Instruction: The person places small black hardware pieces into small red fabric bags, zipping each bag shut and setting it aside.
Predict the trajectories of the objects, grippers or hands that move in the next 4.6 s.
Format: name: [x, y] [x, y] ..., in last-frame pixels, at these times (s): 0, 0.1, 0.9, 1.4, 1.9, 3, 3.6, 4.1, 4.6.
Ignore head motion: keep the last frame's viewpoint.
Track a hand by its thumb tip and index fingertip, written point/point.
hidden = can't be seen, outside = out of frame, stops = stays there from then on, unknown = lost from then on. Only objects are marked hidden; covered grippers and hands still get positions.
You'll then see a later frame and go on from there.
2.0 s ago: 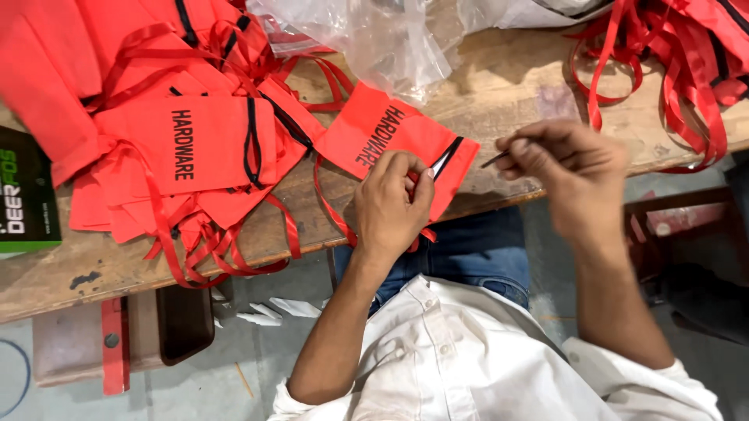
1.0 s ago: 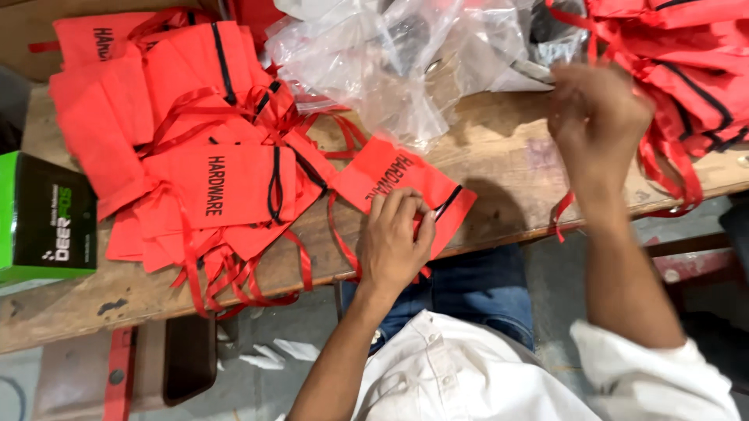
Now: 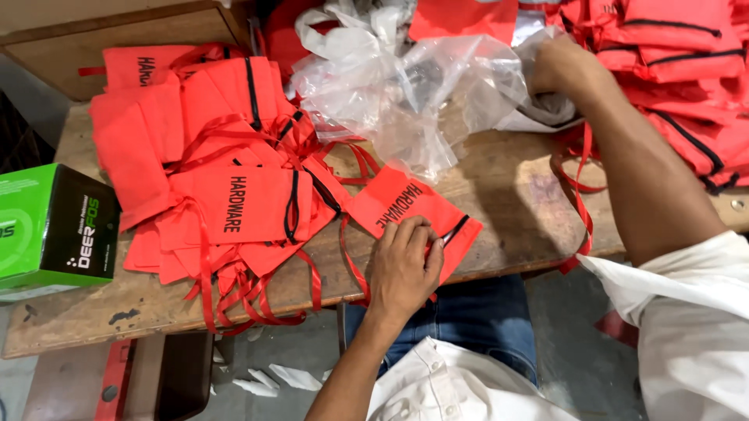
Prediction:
red HARDWARE zip pouch: [414, 219] [414, 221] [390, 223] stops
left hand: [439, 243]/[431, 236] [441, 244]/[433, 236] [409, 212]/[436, 204] [395, 216]/[432, 193] [399, 219]/[432, 198] [413, 223]/[436, 197] [406, 219]/[442, 202] [446, 230]/[446, 200] [403, 220]/[438, 196]
right hand: [536, 84]/[539, 73] [546, 83]/[546, 68] [451, 224]/[432, 209] [456, 222]/[432, 212] [460, 219]/[440, 212] [572, 48]/[577, 55] [451, 217]/[442, 207] [605, 71]/[600, 79] [477, 254]/[462, 233]

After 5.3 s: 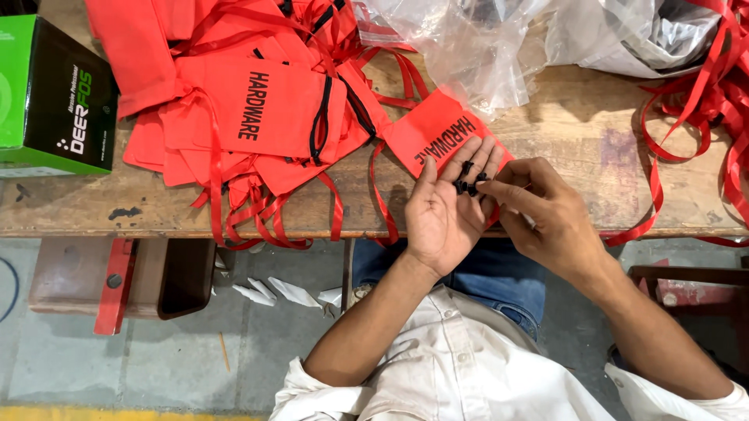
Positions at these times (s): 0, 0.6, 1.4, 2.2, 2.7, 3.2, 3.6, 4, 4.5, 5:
red HARDWARE zip pouch: [445, 145] [445, 145] [445, 145] [445, 145] [435, 156] [432, 154] [429, 158] [441, 162] [453, 161] [445, 160]
bunch of small black screws: [469, 181] [475, 177] [483, 181] [491, 185] [487, 192] [488, 193] [487, 204] [483, 210] [465, 180] hidden
left hand: [424, 157]/[477, 136] [427, 156]/[483, 134] [449, 165]/[490, 125] [431, 191]/[430, 174] [454, 208]/[445, 185] [446, 203]/[438, 199] [441, 196]/[431, 191] [448, 195]/[438, 188] [446, 179]/[435, 175] [439, 180]/[431, 175]
right hand: [507, 207]/[484, 183] [497, 214]/[468, 194] [510, 156]/[482, 156] [562, 163]/[481, 145] [560, 172]/[479, 153] [563, 173]/[480, 154] [560, 177]/[481, 165] [538, 175]/[472, 182] [543, 117]/[438, 136] [480, 178]/[453, 168]

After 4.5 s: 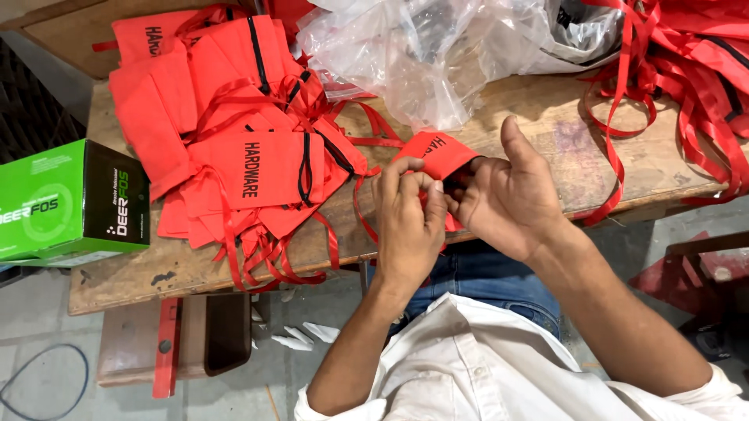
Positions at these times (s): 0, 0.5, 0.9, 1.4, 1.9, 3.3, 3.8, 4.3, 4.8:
red HARDWARE zip pouch: [438, 166] [434, 168] [463, 169] [453, 186] [456, 184] outside hidden hidden hidden
red HARDWARE zip pouch: [264, 168] [264, 168] [264, 168] [264, 168] [264, 168] [264, 168] [276, 111] [355, 139] [424, 140]
left hand: [440, 186]/[430, 184] [435, 188]/[428, 185] [438, 249]/[449, 233] [468, 262]/[470, 242] [466, 260]/[472, 250] [476, 305]/[481, 288] [334, 164]/[298, 132] [381, 177]/[372, 176] [423, 173]/[418, 172]
right hand: [516, 116]/[428, 149] [472, 180]/[448, 176] [476, 247]/[462, 218] [477, 261]/[472, 239] [482, 248]/[480, 234] outside unknown

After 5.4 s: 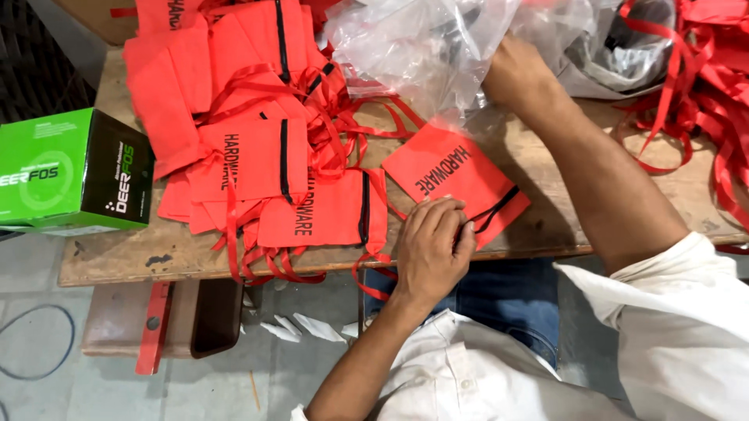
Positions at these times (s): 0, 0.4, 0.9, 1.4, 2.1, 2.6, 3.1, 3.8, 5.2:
red HARDWARE zip pouch: [454, 185] [446, 175] [458, 173] [471, 172] [488, 182] [508, 192] [486, 199] [467, 198] [478, 173]
right hand: [481, 66]/[469, 49] [485, 50]/[480, 12] unknown

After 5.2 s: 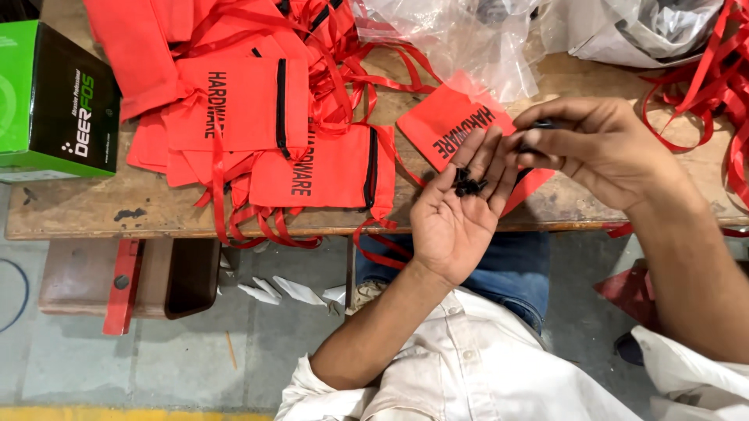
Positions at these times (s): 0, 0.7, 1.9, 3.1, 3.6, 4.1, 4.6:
bunch of small black screws: [468, 184] [469, 182] [464, 187] [459, 194] [469, 194] [456, 198] [463, 202]
bunch of small black screws: [538, 129] [541, 161] [534, 171] [531, 177] [531, 179] [562, 126] hidden
left hand: [449, 164]/[480, 130] [451, 174]/[481, 131] [462, 199]/[478, 138] [484, 196]/[477, 145] [451, 191]/[473, 140] [436, 196]/[461, 146] [439, 198]/[466, 150]
right hand: [534, 143]/[517, 128] [578, 149]/[536, 143] [567, 163]/[531, 152] [564, 170]/[527, 157] [565, 171]/[529, 161] [642, 95]/[563, 111] outside

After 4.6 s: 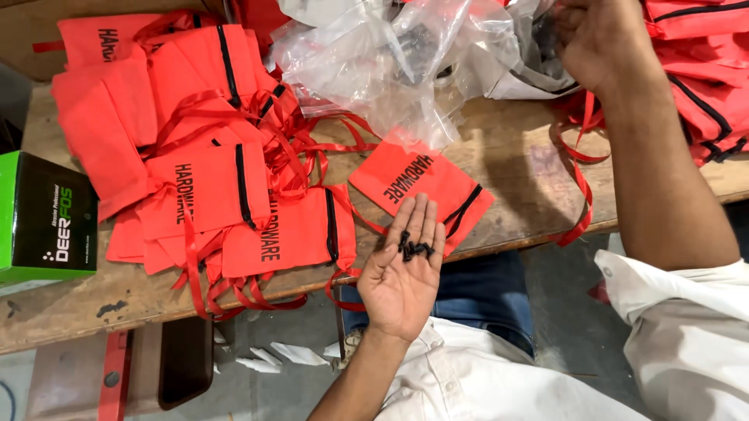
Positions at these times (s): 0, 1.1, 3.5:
bunch of small black screws: [413, 247] [426, 233] hidden
left hand: [389, 248]/[410, 198] [387, 218]/[432, 183] [433, 161]/[440, 165]
right hand: outside [479, 251]/[451, 232] [478, 273]/[468, 260]

